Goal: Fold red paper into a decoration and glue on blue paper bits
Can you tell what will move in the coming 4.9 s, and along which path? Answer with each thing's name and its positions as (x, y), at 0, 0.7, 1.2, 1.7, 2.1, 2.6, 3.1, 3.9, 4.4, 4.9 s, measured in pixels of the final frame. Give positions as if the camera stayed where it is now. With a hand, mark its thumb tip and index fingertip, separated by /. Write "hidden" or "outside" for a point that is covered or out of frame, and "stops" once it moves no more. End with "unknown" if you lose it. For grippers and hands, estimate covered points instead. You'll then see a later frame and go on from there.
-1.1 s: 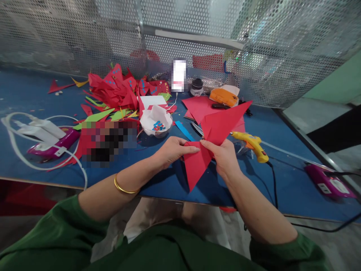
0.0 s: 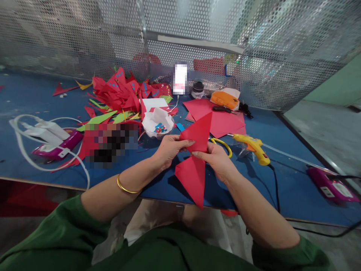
folded red paper wing shape: (197, 156) (201, 148) (198, 149) (198, 155) (202, 158) (210, 152) (200, 161) (192, 167) (181, 177) (175, 196)
left hand: (196, 142)/(192, 144) (199, 149)/(196, 153) (199, 147)/(195, 150) (202, 149)/(193, 155) (189, 133)/(184, 145) (170, 115)/(184, 134) (190, 129)/(190, 143) (195, 157)/(197, 132) (190, 168)/(192, 142) (183, 192)/(193, 162)
right hand: (191, 153)/(190, 145) (199, 143)/(199, 139) (203, 139)/(205, 140) (199, 143)/(200, 138) (198, 146)/(200, 140) (209, 138)/(211, 133) (200, 143)/(201, 139) (198, 142)/(202, 141) (191, 132)/(194, 139) (176, 128)/(186, 136)

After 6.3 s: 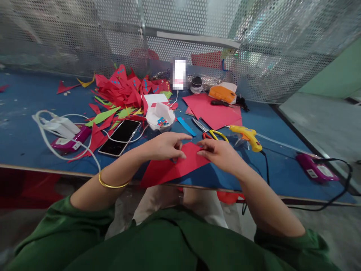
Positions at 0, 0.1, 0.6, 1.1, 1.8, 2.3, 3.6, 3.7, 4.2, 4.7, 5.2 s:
folded red paper wing shape: (178, 165) (180, 161) (188, 157) stops
left hand: (186, 156)/(192, 139) (185, 148)/(193, 135) (189, 178)/(189, 161) (180, 168)/(181, 160) (186, 162)/(187, 161) (185, 160)/(185, 162) (187, 159)/(184, 161) (187, 158)/(184, 160) (189, 168)/(191, 161) (193, 173)/(192, 162) (197, 176)/(195, 160)
right hand: (198, 151)/(196, 146) (202, 152)/(200, 149) (208, 160)/(210, 149) (208, 166)/(208, 155) (196, 164)/(191, 161) (196, 162)/(191, 161) (194, 159)/(196, 162) (194, 159)/(196, 162) (195, 159)/(196, 162) (201, 160)/(201, 163) (205, 161)/(205, 164)

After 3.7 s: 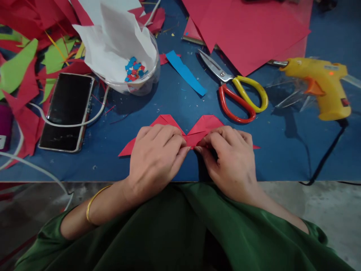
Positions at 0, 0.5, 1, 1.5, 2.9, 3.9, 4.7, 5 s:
left hand: (188, 145)/(183, 147) (191, 165)/(194, 151) (198, 172)/(196, 151) (205, 175)/(202, 147) (215, 180)/(216, 149) (217, 177)/(216, 148) stops
right hand: (200, 143)/(203, 147) (202, 143)/(202, 147) (212, 144)/(212, 148) (217, 144)/(218, 148) (231, 142)/(231, 146) (253, 143)/(258, 144) (221, 176)/(237, 147) (211, 186)/(223, 150)

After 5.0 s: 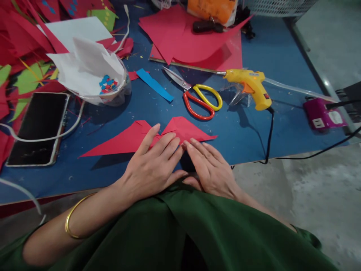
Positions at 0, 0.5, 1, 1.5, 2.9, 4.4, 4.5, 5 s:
folded red paper wing shape: (161, 136) (160, 139) (160, 140) (159, 140) (159, 140) (155, 142) stops
left hand: (188, 168)/(186, 146) (157, 147)/(157, 151) (151, 144)/(153, 150) (150, 144)/(146, 151) (156, 178)/(158, 159) (123, 155)/(126, 153) (121, 152)/(120, 155) (116, 150)/(114, 156)
right hand: (183, 177)/(188, 143) (170, 183)/(172, 147) (166, 180)/(169, 148) (159, 184)/(162, 148) (160, 179)/(162, 149) (135, 194)/(137, 154) (132, 194)/(135, 155) (131, 196)/(132, 156)

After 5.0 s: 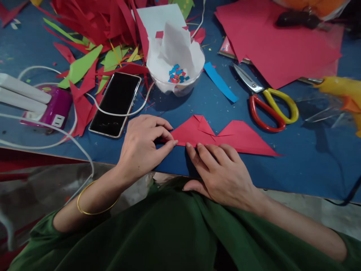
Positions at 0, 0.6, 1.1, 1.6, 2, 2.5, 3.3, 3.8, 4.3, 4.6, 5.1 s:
folded red paper wing shape: (215, 139) (215, 139) (215, 140) (215, 140) (219, 134) (219, 126) (217, 125) stops
scissors with red and yellow handles: (261, 93) (261, 93) (261, 93) (261, 93) (261, 93) (262, 91) (251, 77) stops
left hand: (174, 136)/(171, 142) (163, 135)/(159, 141) (175, 166)/(186, 151) (164, 158)/(176, 148) (180, 140)/(187, 137) (208, 135)/(209, 134) (208, 135)/(207, 135) (209, 134)/(210, 135) (211, 132)/(209, 134) (211, 128)/(208, 131) (210, 125)/(206, 130)
right hand: (182, 186)/(187, 146) (176, 185)/(179, 144) (178, 180)/(182, 147) (196, 171)/(194, 148) (245, 147)/(235, 143) (267, 118)/(266, 116) (239, 136)/(233, 133) (231, 138)/(225, 138) (224, 131)/(221, 135) (224, 131)/(223, 134) (226, 130)/(225, 134)

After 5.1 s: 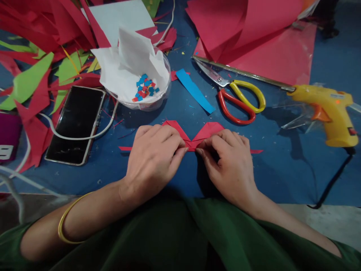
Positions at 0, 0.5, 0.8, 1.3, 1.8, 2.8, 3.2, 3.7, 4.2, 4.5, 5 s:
folded red paper wing shape: (191, 143) (191, 143) (191, 141) (191, 141) (191, 141) (191, 141) (190, 140) (191, 139) (192, 137) (191, 137) (195, 137)
left hand: (186, 145)/(182, 149) (186, 145)/(184, 148) (189, 160)/(193, 149) (200, 174)/(200, 149) (204, 175)/(201, 150) (213, 178)/(213, 150) (214, 175)/(219, 148) (216, 175)/(223, 147) (217, 174)/(226, 146) (218, 173)/(226, 148) (220, 172)/(224, 147)
right hand: (203, 147)/(203, 151) (203, 146)/(203, 148) (204, 146)/(203, 150) (213, 146)/(214, 151) (216, 146)/(216, 149) (230, 144)/(229, 149) (231, 144)/(231, 148) (237, 144)/(237, 148) (243, 144)/(242, 149) (248, 144)/(249, 148) (235, 170)/(238, 148)

